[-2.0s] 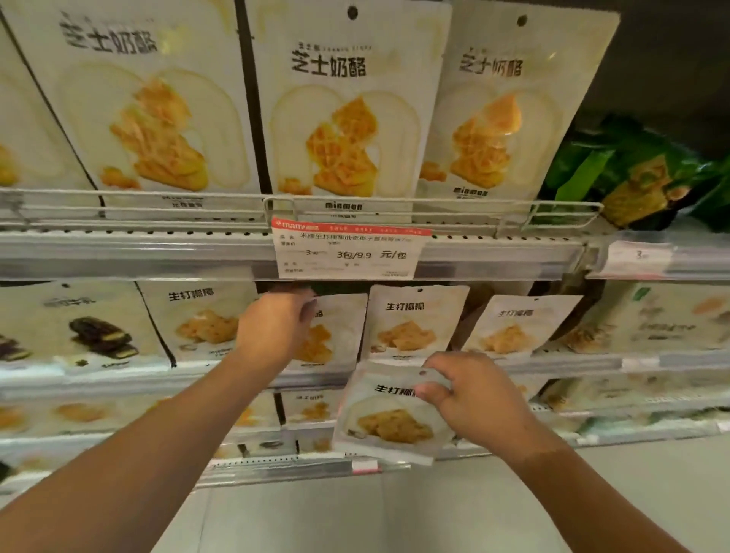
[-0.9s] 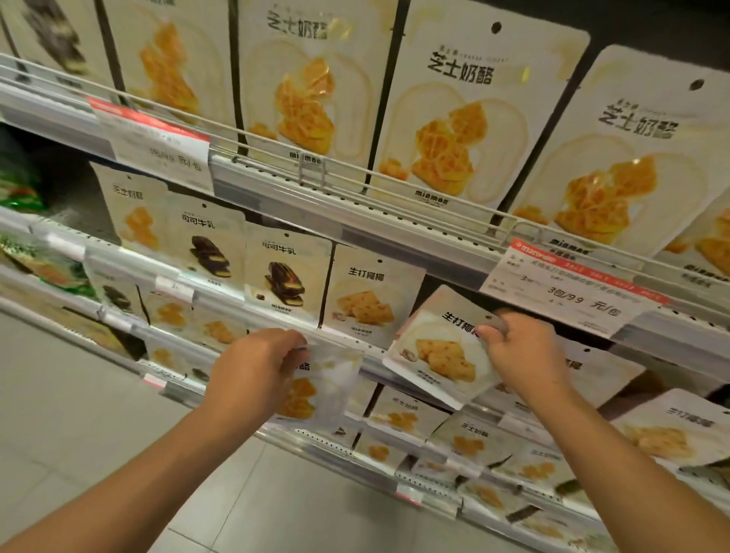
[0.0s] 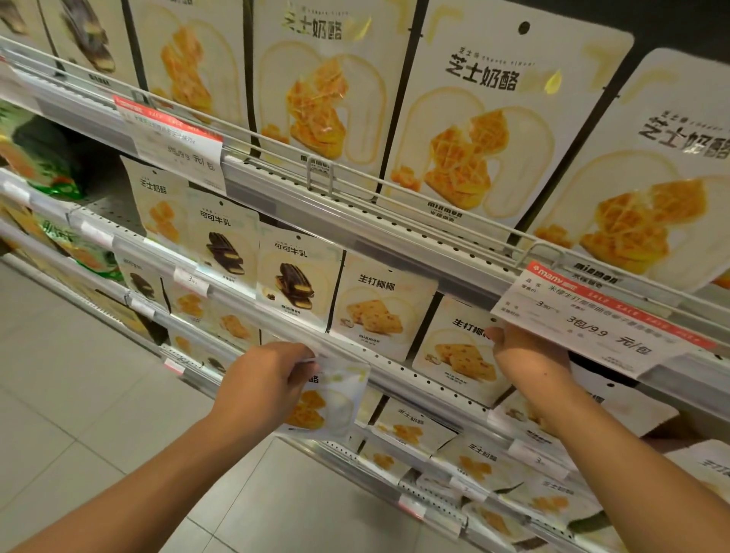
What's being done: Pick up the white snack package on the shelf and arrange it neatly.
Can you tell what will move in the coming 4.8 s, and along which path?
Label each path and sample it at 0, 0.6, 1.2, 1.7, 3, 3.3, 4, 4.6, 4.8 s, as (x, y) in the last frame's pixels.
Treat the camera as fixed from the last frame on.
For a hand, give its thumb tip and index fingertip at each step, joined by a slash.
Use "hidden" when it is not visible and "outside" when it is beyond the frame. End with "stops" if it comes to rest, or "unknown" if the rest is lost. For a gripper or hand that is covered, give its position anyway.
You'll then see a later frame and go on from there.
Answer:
white cheese snack pouch: (318, 399) (329, 402) (180, 421) outside (83, 171) (79, 172) (29, 141) (29, 157) hidden
left hand: (311, 363)/(310, 369) (319, 368)/(321, 372) (205, 370)/(209, 367) outside (96, 199)/(109, 193) (98, 202)/(110, 193) (79, 195)/(73, 181) (117, 298)/(95, 298) (138, 382)/(121, 387)

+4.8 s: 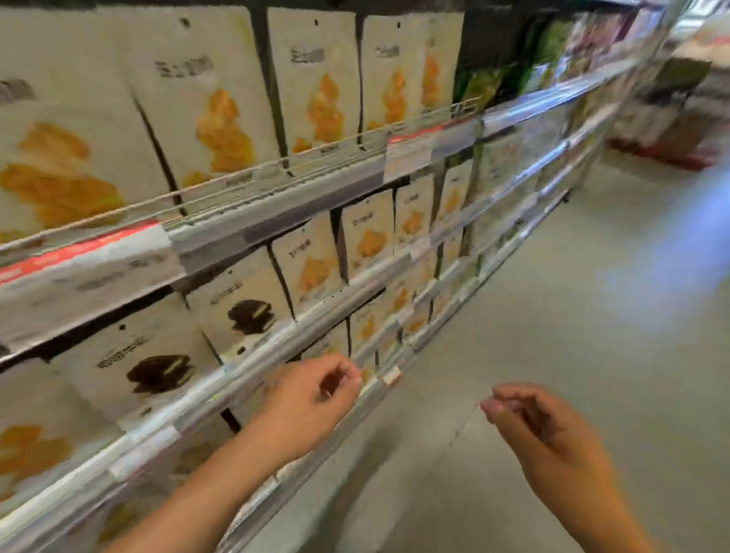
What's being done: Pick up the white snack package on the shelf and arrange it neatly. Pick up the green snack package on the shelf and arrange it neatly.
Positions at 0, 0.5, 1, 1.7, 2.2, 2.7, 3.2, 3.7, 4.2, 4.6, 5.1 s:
green cracker pack: hidden (459, 88) (459, 88) (459, 88) (458, 80) (451, 92) (460, 91) (475, 87) (480, 85) (473, 76) (473, 76)
green cracker pack: (484, 88) (484, 88) (484, 88) (484, 88) (483, 81) (491, 82) (494, 90) stops
left hand: (358, 378)/(360, 390) (458, 249)/(467, 246) (577, 177)/(582, 179) (519, 114)/(526, 113) (475, 80)/(459, 63) (468, 79)/(461, 68) (469, 82)/(485, 69) (518, 80)/(482, 66) (522, 81)/(495, 58) outside outside
right hand: (485, 413)/(488, 405) (605, 265)/(611, 245) (646, 206)/(654, 191) (563, 84)/(564, 78) (494, 73)/(477, 60) (506, 72)/(488, 53) (514, 82)/(496, 66) (521, 95)/(498, 50) (519, 94)/(494, 60) (579, 6)/outside outside

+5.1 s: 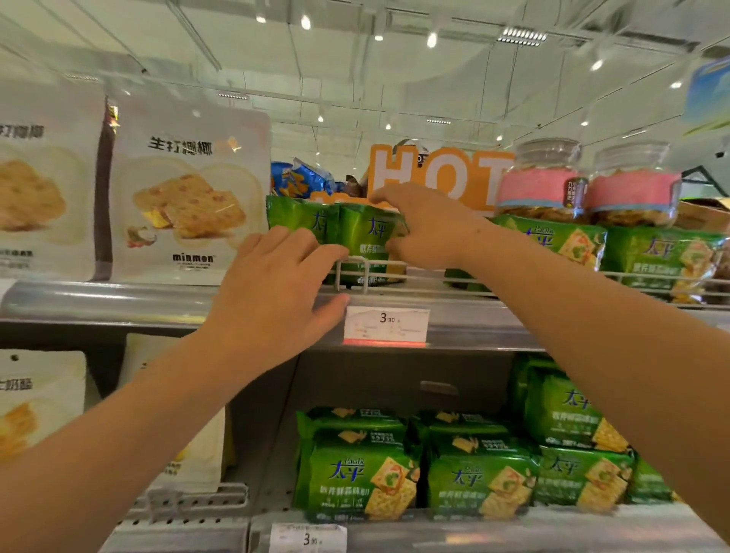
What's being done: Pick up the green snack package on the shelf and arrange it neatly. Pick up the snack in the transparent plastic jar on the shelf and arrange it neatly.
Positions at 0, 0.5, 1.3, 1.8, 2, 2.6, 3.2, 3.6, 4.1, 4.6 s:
green cracker pack: (299, 222) (303, 238) (329, 241) (335, 237) (347, 242) (353, 243) hidden hidden hidden hidden
green cracker pack: (372, 243) (371, 244) (398, 248) (400, 248) (402, 248) (403, 248) (425, 243) stops
left hand: (340, 292)/(334, 250) (314, 198)/(307, 174) (335, 223)/(349, 206) (358, 177)/(363, 203) (383, 241)/(384, 215) (388, 247)/(388, 214) (440, 241)/(442, 200) (552, 304)/(534, 269) (606, 256)/(567, 258) (605, 157)/(562, 152)
right hand: (383, 243)/(367, 197) (379, 246)/(369, 208) (396, 245)/(392, 198) (410, 248)/(406, 193) (415, 253)/(411, 214) (416, 252)/(411, 208) (469, 250)/(471, 193) (647, 289)/(635, 254) (670, 255)/(656, 263) (634, 159)/(626, 138)

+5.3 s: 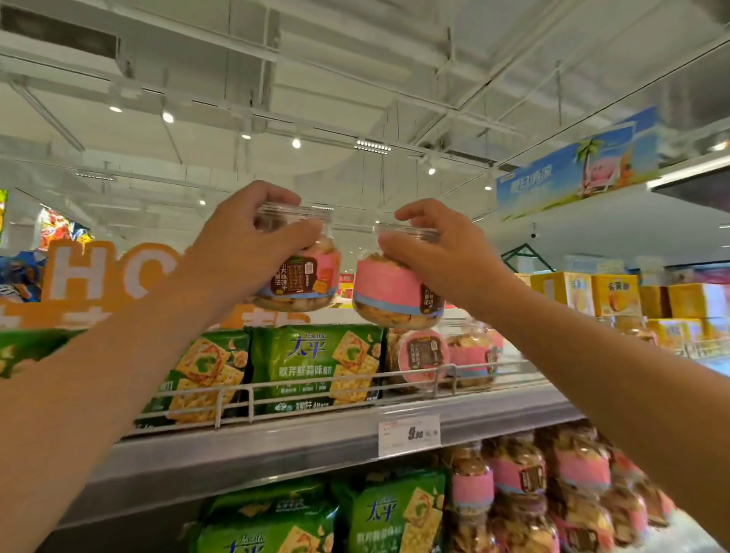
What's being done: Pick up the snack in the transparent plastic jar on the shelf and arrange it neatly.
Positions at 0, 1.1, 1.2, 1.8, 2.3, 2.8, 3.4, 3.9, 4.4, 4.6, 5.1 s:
clear snack jar with pink label: (294, 260) (559, 319) (548, 320) (511, 352) stops
clear snack jar with pink label: (399, 277) (663, 335) (633, 319) (570, 318) (557, 325) (551, 349) (552, 348) (559, 347) stops
clear snack jar with pink label: (469, 353) (469, 353) (469, 353) (469, 353) (469, 353) (469, 353) (469, 353) (469, 353) (463, 357) (460, 355) (473, 301)
left hand: (319, 220)/(305, 197) (587, 298)/(559, 283) (577, 302)/(551, 287) (523, 331)/(503, 321) (534, 334)/(504, 322) (535, 331)/(506, 320) (547, 341)/(504, 315) (534, 320)/(491, 302) (439, 331)/(402, 323) (460, 357)/(405, 321) (426, 344)/(427, 325)
right hand: (380, 233)/(390, 214) (656, 303)/(641, 288) (629, 287)/(619, 273) (551, 295)/(539, 274) (536, 295)/(530, 288) (526, 320)/(526, 326) (538, 321)/(518, 310) (530, 321)/(510, 302) (440, 328)/(439, 322) (436, 330)/(439, 322) (459, 267)/(456, 265)

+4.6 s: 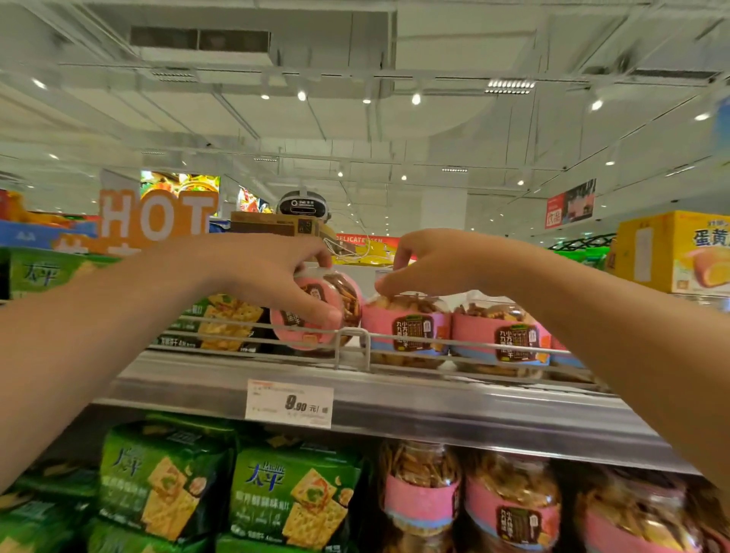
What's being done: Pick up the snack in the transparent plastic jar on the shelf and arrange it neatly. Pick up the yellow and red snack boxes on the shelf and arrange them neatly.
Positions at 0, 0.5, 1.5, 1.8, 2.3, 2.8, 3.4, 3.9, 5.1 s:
clear snack jar with pink label: (316, 309) (325, 306) (397, 285) (459, 206) (488, 234) (498, 234) (493, 235) stops
clear snack jar with pink label: (406, 322) (418, 246) (589, 238) (606, 238) (608, 239) (610, 238) (605, 239) stops
left hand: (350, 318)/(339, 270) (351, 301)/(370, 278) (432, 261)/(434, 242) (505, 161)/(490, 159) (546, 202)/(516, 191) (548, 205)/(529, 191) (544, 202)/(529, 182) (701, 406)/(705, 366) outside
right hand: (373, 284)/(396, 278) (400, 196)/(414, 197) (550, 198)/(562, 196) (565, 197)/(577, 197) (572, 194)/(572, 203) (586, 195)/(581, 203) (583, 195)/(578, 197) outside outside

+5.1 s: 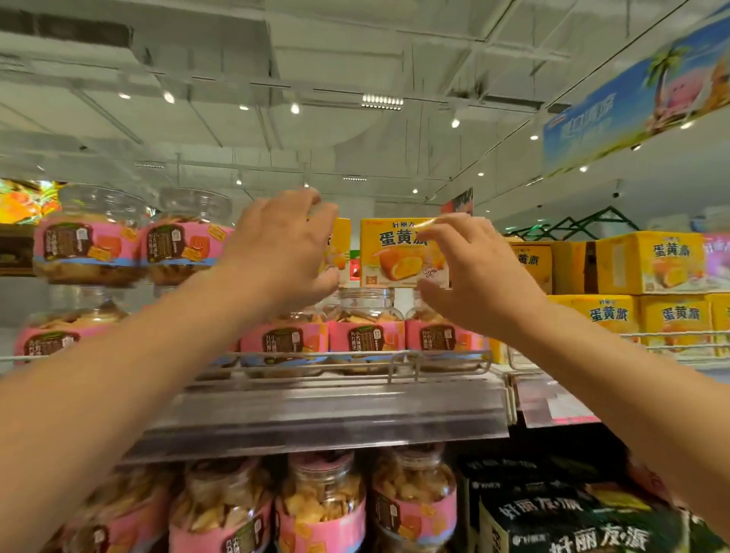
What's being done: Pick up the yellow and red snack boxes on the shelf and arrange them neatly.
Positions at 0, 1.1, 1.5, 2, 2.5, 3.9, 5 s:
yellow custard pie box: (319, 251) (399, 231) (485, 250) (512, 260) (520, 262) (643, 264) hidden
yellow custard pie box: (401, 252) (494, 231) (574, 237) (592, 258) (582, 263) (673, 263) (673, 263)
left hand: (341, 271)/(330, 211) (408, 229)/(397, 192) (504, 241)/(490, 215) (540, 248)/(523, 234) (568, 247)/(542, 225) outside outside
right hand: (420, 283)/(421, 234) (503, 234)/(487, 180) (588, 239)/(564, 196) (600, 256)/(586, 245) (591, 260)/(568, 225) outside outside

